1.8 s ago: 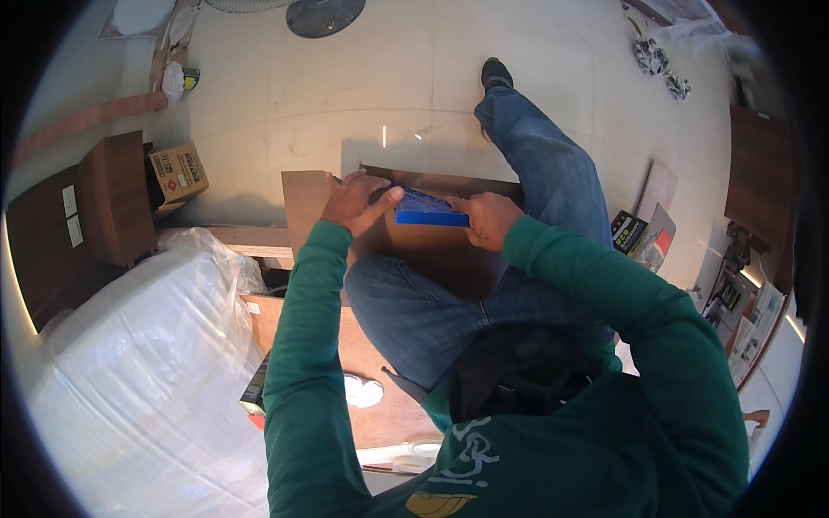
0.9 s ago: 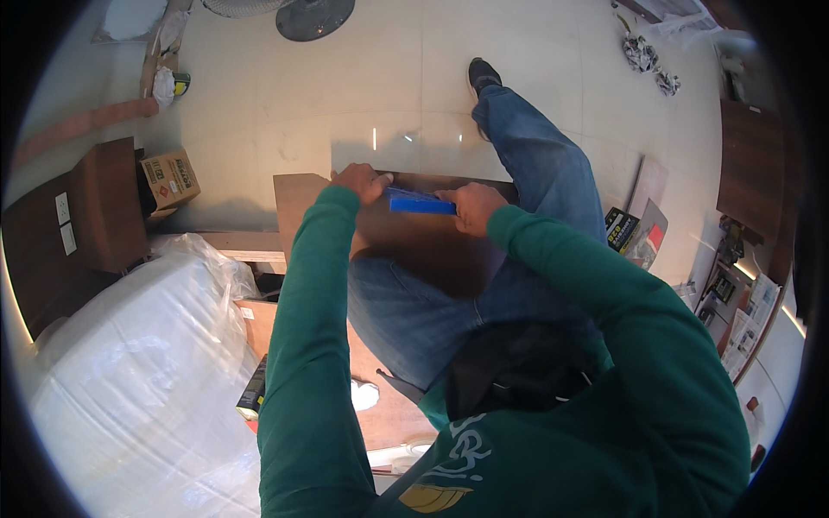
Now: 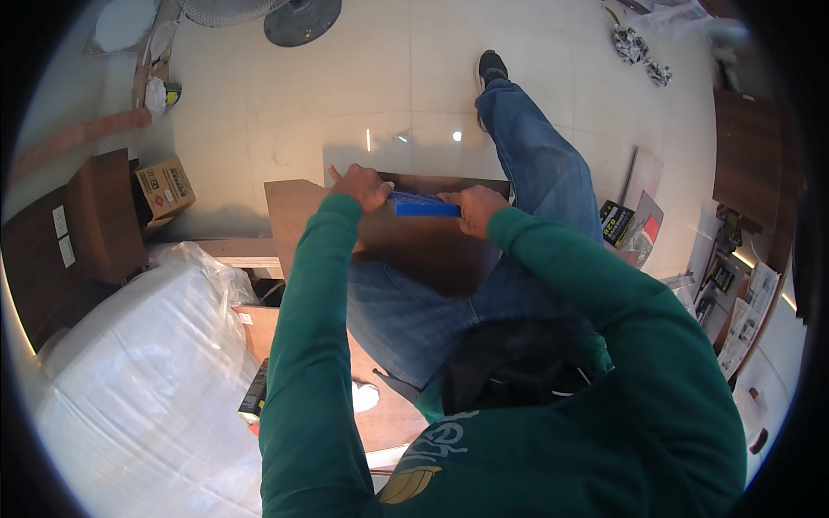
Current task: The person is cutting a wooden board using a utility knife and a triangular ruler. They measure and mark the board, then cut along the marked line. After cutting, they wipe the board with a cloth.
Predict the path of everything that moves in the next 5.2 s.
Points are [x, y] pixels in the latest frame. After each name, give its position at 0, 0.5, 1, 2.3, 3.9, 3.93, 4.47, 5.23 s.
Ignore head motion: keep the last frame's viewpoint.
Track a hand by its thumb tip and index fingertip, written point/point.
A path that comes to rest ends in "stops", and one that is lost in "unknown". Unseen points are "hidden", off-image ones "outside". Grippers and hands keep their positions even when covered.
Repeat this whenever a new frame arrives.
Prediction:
blue triangular ruler: [425, 205] [442, 205] [437, 205] [437, 205] [444, 205] [448, 206] [458, 204] [469, 206]
left hand: [390, 185]/[379, 192] [401, 183]/[386, 196] [402, 184]/[387, 192] [406, 183]/[386, 189] [414, 181]/[398, 193] [417, 181]/[402, 193] [424, 179]/[402, 191] [436, 185]/[421, 198]
right hand: [462, 219]/[441, 197] [476, 220]/[453, 198] [478, 221]/[456, 198] [476, 219]/[459, 202] [485, 218]/[483, 209] [488, 219]/[486, 210] [498, 211]/[492, 206] [508, 213]/[502, 206]

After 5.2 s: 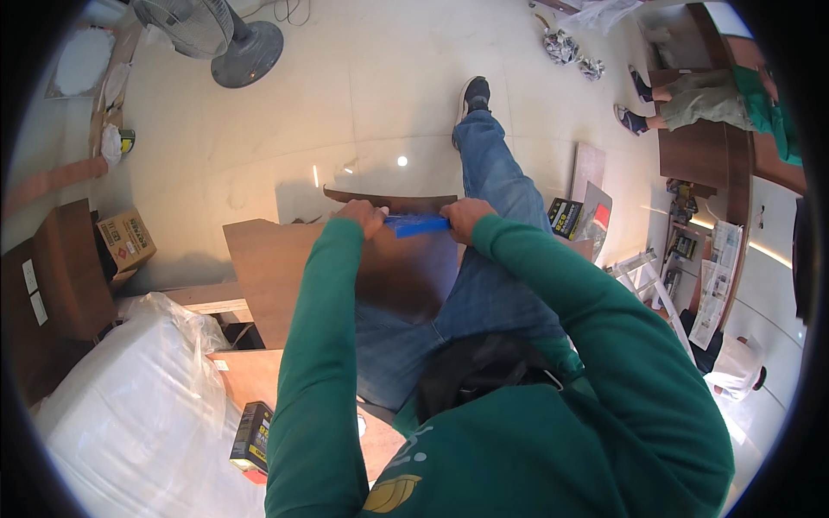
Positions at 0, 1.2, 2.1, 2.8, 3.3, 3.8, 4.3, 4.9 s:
blue triangular ruler: [418, 225] [447, 224] [432, 162] [415, 230] [406, 225] [406, 235] [394, 230] [387, 234]
left hand: [384, 210]/[372, 225] [408, 211]/[399, 220] [422, 207]/[407, 196] [391, 250]/[396, 230] [352, 225]/[365, 220] [365, 225]/[376, 234] [348, 220]/[354, 231] [344, 228]/[346, 237]
right hand: [457, 226]/[450, 220] [484, 225]/[476, 224] [441, 200]/[445, 183] [445, 218]/[433, 175] [438, 212]/[416, 197] [443, 224]/[430, 207] [434, 235]/[427, 212] [427, 234]/[424, 217]

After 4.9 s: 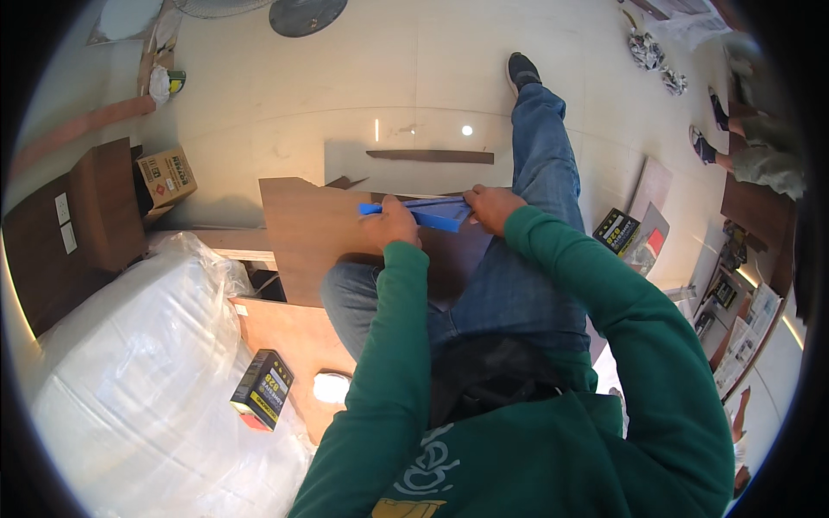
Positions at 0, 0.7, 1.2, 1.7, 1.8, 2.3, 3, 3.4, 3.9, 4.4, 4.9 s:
blue triangular ruler: [431, 212] [415, 211] [413, 206] [412, 212] [414, 211] [406, 208] [396, 204] [397, 206] [401, 209] [406, 203] [383, 207]
left hand: [387, 199]/[388, 207] [371, 199]/[367, 209] [369, 192]/[368, 203] [366, 200]/[363, 207] [367, 198]/[363, 206] [361, 193]/[357, 204] [350, 189]/[343, 201] [350, 191]/[346, 200] [351, 195]/[346, 206] [356, 191]/[350, 204] [332, 193]/[328, 205]
right hand: [473, 221]/[474, 202] [457, 221]/[461, 201] [455, 221]/[457, 201] [454, 223]/[454, 201] [455, 222]/[455, 200] [446, 226]/[446, 199] [438, 219]/[442, 196] [439, 221]/[441, 197] [439, 226]/[441, 198] [439, 227]/[440, 195] [420, 224]/[427, 197]

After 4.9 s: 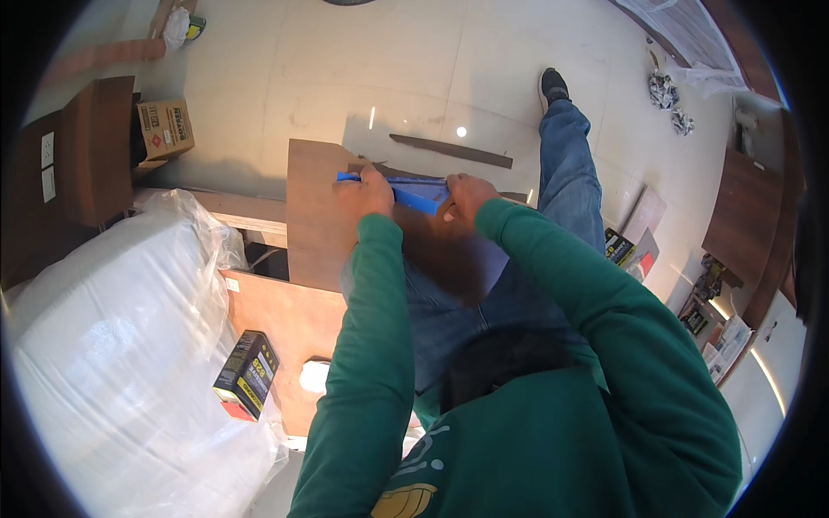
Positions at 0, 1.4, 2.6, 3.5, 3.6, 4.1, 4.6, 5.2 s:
blue triangular ruler: [413, 193] [390, 183] [348, 180] [355, 172] [359, 172] [342, 179] [357, 171] [333, 177]
left hand: [364, 170]/[354, 182] [345, 163]/[340, 173] [305, 163]/[308, 177] [315, 156]/[315, 168] [312, 156]/[312, 168] [298, 163]/[299, 176] [313, 155]/[303, 167] [291, 161]/[293, 173]
right hand: [447, 216]/[457, 190] [425, 214]/[440, 180] [387, 209]/[401, 170] [393, 205]/[406, 170] [391, 205]/[403, 169] [380, 209]/[396, 168] [384, 208]/[404, 168] [371, 209]/[388, 165]

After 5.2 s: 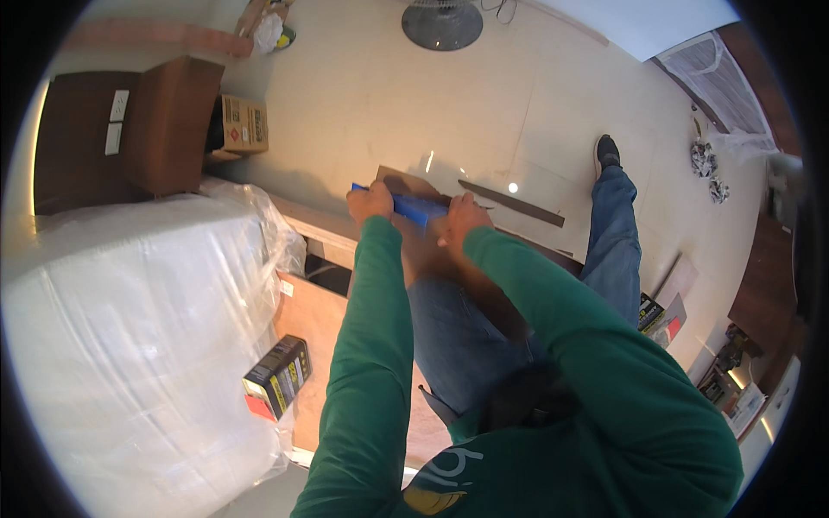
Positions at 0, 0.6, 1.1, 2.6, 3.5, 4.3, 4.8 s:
blue triangular ruler: [411, 207] [411, 205] [409, 205] [396, 200] [376, 164] [479, 248] [476, 242]
left hand: [375, 184]/[373, 195] [378, 181]/[371, 191] [368, 182]/[365, 193] [360, 180]/[363, 192] [338, 186]/[346, 189] [434, 225]/[430, 227] [437, 213]/[427, 218]
right hand: [439, 243]/[461, 206] [440, 243]/[460, 208] [432, 241]/[452, 205] [421, 236]/[440, 202] [433, 225]/[467, 187] [526, 244]/[530, 202] [503, 255]/[505, 230]

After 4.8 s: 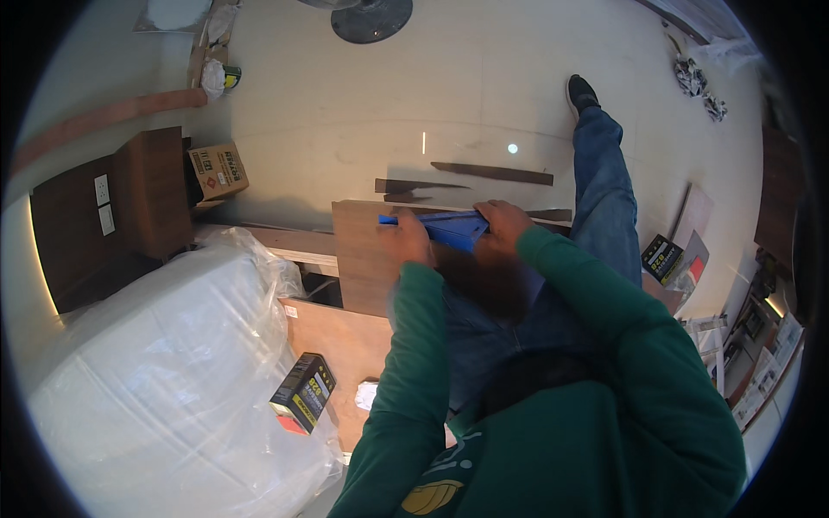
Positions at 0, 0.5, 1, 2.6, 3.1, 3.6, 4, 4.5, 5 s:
blue triangular ruler: [451, 229] [444, 225] [430, 224] [632, 129] [563, 173] [621, 175] [628, 162] [618, 158] [415, 226]
left hand: [402, 211]/[398, 216] [396, 204]/[393, 215] [382, 203]/[380, 215] [387, 216]/[370, 194] [484, 233]/[477, 205] [476, 214]/[476, 211] [473, 212]/[474, 208] [449, 164]/[449, 167] [385, 215]/[399, 196]
right hand: [481, 236]/[478, 209] [467, 248]/[472, 206] [453, 248]/[458, 208] [618, 166]/[613, 168] [577, 207]/[578, 192] [624, 210]/[632, 187] [623, 195]/[628, 185] [614, 192]/[620, 181] [466, 241]/[462, 227]

